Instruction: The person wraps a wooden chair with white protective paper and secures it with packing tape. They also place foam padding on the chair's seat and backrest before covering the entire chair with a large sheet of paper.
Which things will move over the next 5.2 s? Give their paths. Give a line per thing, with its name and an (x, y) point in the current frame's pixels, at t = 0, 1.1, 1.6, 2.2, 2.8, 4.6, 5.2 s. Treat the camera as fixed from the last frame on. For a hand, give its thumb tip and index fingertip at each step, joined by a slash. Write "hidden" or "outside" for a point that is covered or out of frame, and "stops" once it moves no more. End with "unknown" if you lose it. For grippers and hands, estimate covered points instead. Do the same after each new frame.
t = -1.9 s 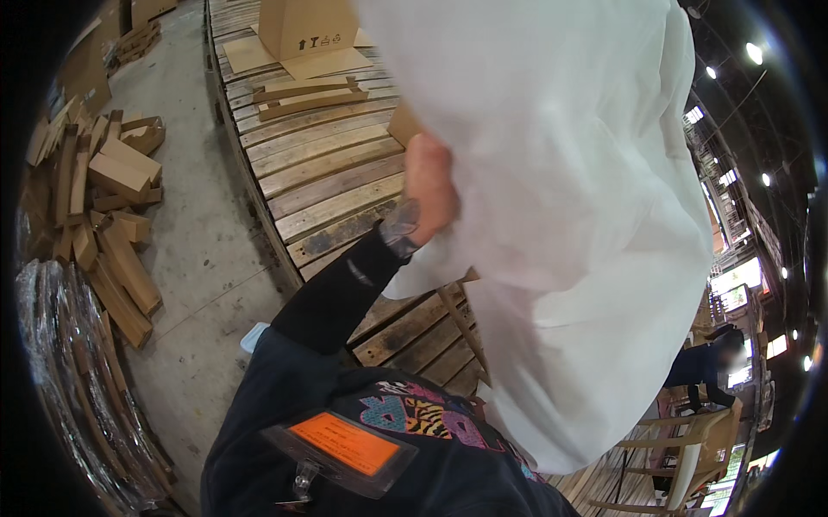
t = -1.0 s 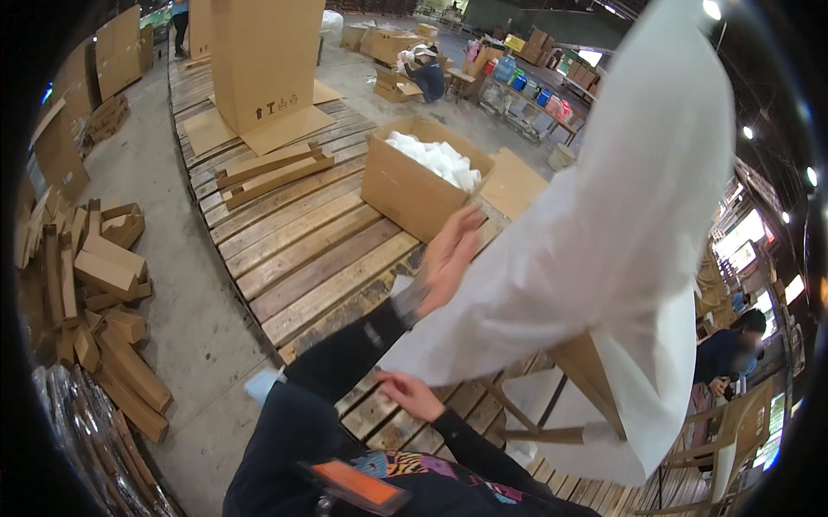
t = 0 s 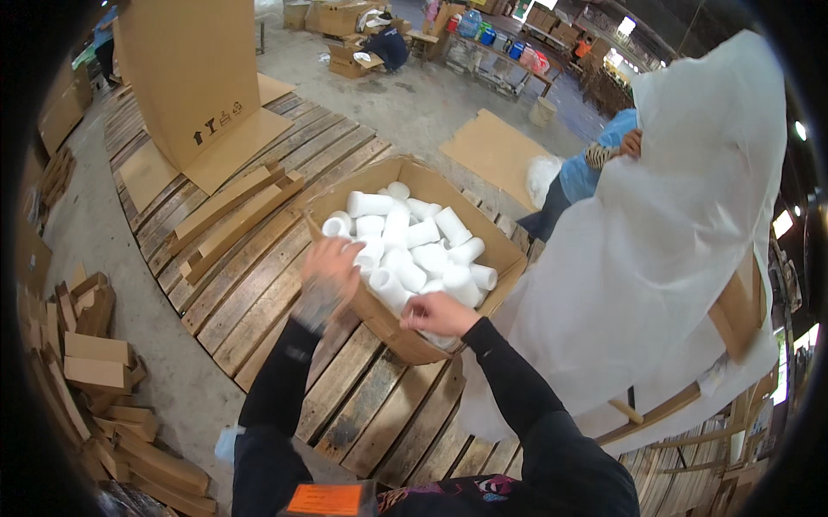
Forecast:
large white cover sheet: (660, 246) (660, 246) (684, 263) (654, 276) (648, 249) (667, 286) (676, 293)
wooden chair draped in white: (679, 297) (679, 297) (679, 297) (693, 316) (670, 274) stops
cardboard box of small foam caps: (411, 256) (490, 300) stops
white foam leg cap: hidden (578, 448) (599, 458) (573, 455) (602, 450) (626, 431) (625, 415)
left hand: (352, 264)/(356, 252) (513, 465)/(509, 465) (636, 428)/(644, 429) (622, 434)/(630, 415) (621, 387)/(622, 385) (631, 391)/(635, 389) (632, 391)/(636, 388)
right hand: (410, 324)/(412, 307) (566, 457)/(585, 444) (579, 463)/(599, 449) (554, 456)/(562, 446) (583, 454)/(593, 447) (615, 433)/(607, 421) (610, 416)/(609, 407)

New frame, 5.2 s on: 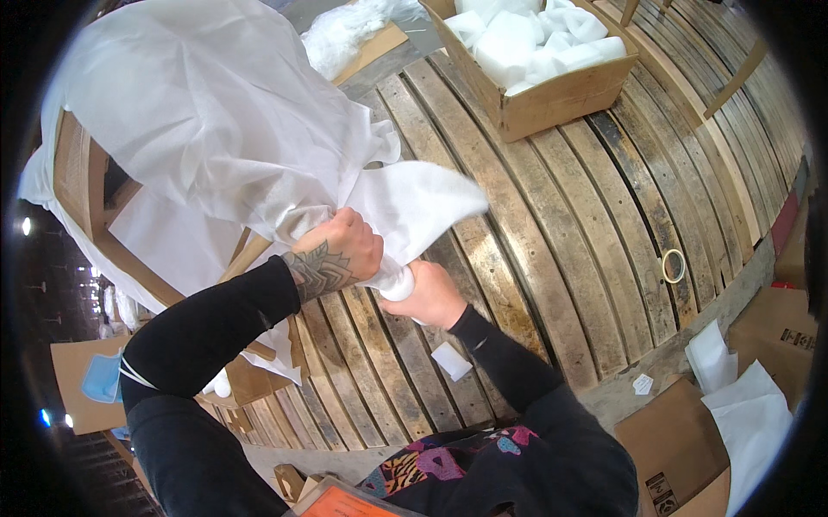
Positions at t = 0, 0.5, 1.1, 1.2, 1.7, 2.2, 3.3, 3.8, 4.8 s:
large white cover sheet: (213, 129) (217, 121) (235, 201) (204, 228) (166, 291) (173, 266) (160, 287) (147, 280) (137, 277)
wooden chair draped in white: (162, 194) (165, 191) (180, 209) (182, 229) (182, 229) (207, 213) (166, 272) (143, 267) (180, 396)
white foam leg cap: (396, 284) (390, 278) (410, 296) stops
white foam leg cap: (452, 361) (452, 361) (446, 353) (446, 352) (297, 390) (336, 332) (289, 339) (308, 334) hidden
left hand: (357, 251)/(348, 247) (358, 252)/(350, 248) (381, 272)/(395, 260) (329, 310)/(337, 296) (236, 369)/(235, 355) (225, 319)/(225, 316) (241, 324)/(238, 321) (246, 322)/(241, 320) (348, 397)/(348, 388)
right hand: (382, 303)/(390, 277) (378, 298)/(385, 280) (439, 367)/(459, 342) (446, 369)/(460, 345) (300, 409)/(297, 381) (328, 357)/(337, 339) (274, 357)/(281, 335) (298, 322)/(290, 325) (342, 351)/(364, 330)

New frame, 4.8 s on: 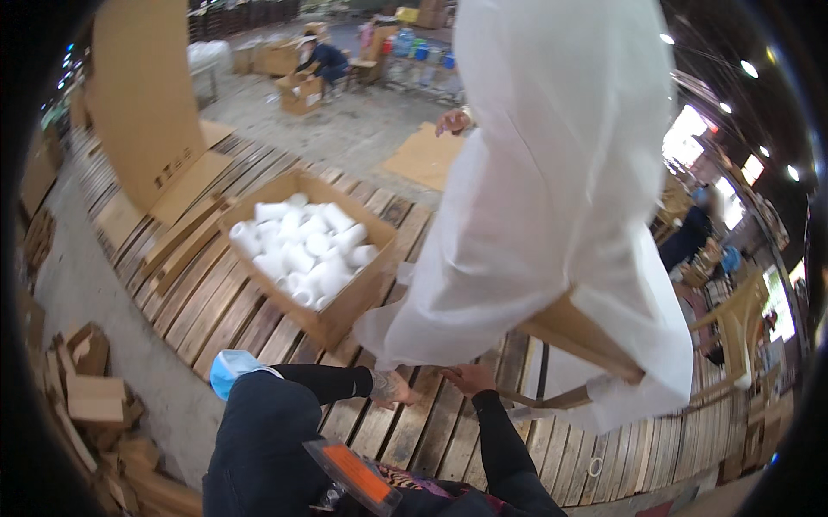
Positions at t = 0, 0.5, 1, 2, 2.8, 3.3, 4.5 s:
cardboard box of small foam caps: (308, 252) (308, 253) (527, 228) stops
thin roll of packing tape: (595, 467) (595, 467) (595, 467) (595, 467) (593, 465) (599, 471) (660, 458)
left hand: (393, 404)/(401, 398) (329, 317)/(315, 306) (320, 288)/(315, 267) (540, 482)/(537, 476) (560, 477)/(559, 470) (570, 482)/(567, 473) (639, 462)/(640, 458)
right hand: (442, 373)/(458, 374) (444, 380)/(459, 364) (428, 483)/(434, 474) outside outside outside outside

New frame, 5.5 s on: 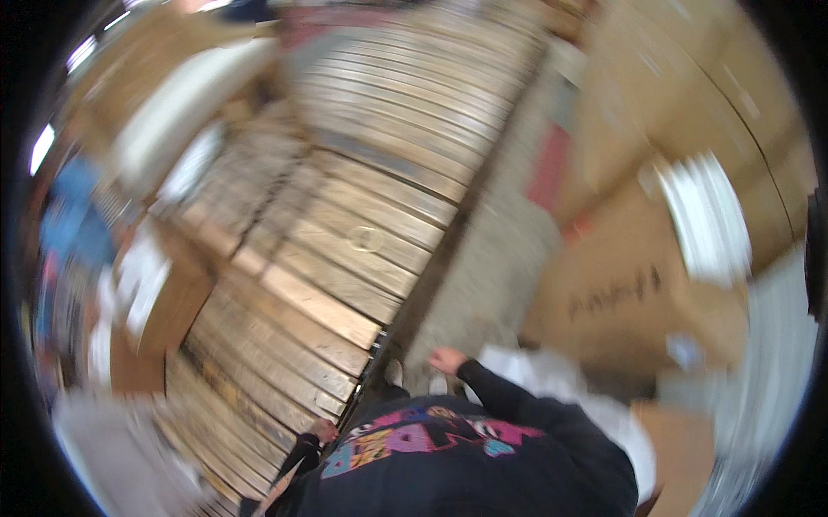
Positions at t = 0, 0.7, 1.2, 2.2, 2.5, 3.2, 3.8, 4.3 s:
white foam sheet: (507, 364) (507, 364) (507, 364) (523, 388) stops
left hand: (340, 428)/(334, 426) (389, 370)/(383, 373) (428, 379)/(428, 375) (444, 380)/(443, 369) stops
right hand: (427, 363)/(433, 362) (482, 381)/(483, 380) (517, 355)/(520, 351) (516, 373)/(517, 371) (519, 379)/(519, 377) stops

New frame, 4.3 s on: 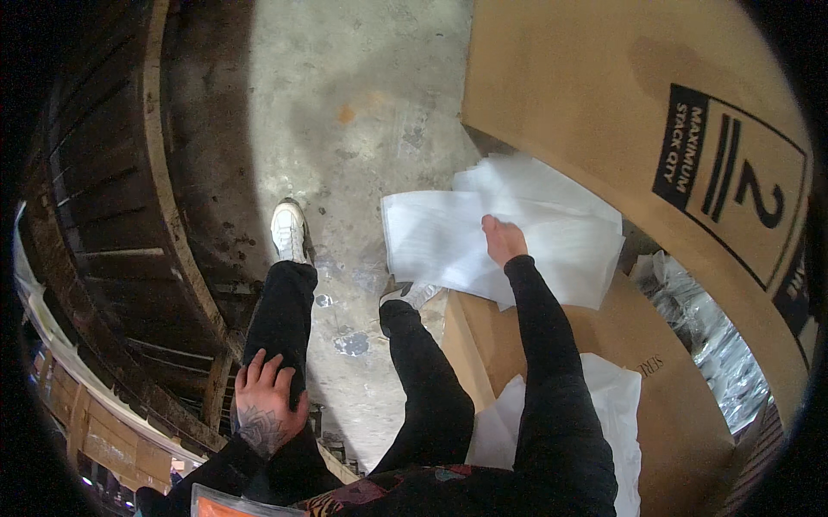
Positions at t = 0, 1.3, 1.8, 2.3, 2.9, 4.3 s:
white foam sheet: (499, 246) hidden (36, 265) hidden hidden hidden

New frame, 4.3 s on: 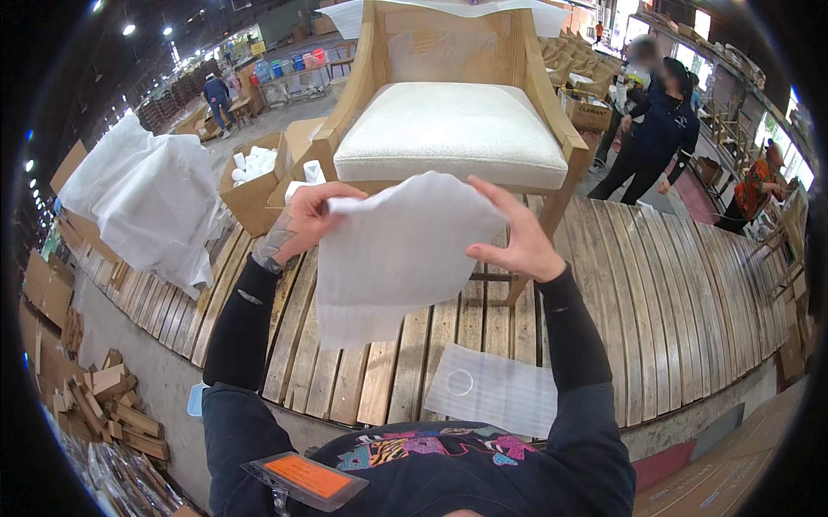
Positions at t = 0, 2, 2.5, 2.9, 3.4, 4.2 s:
white foam sheet: (395, 252) (322, 172) (349, 149) (351, 126) (356, 126) (393, 128)
left hand: (351, 209)/(360, 201) (248, 204)/(233, 187) (365, 235)/(319, 208) (375, 224)/(335, 200) (369, 219)/(343, 199) (361, 212)/(360, 198)
right hand: (466, 243)/(470, 180) (352, 78)/(360, 82) (377, 55)/(386, 55) (365, 63)/(378, 63) (374, 215)/(382, 202) (401, 220)/(408, 216)

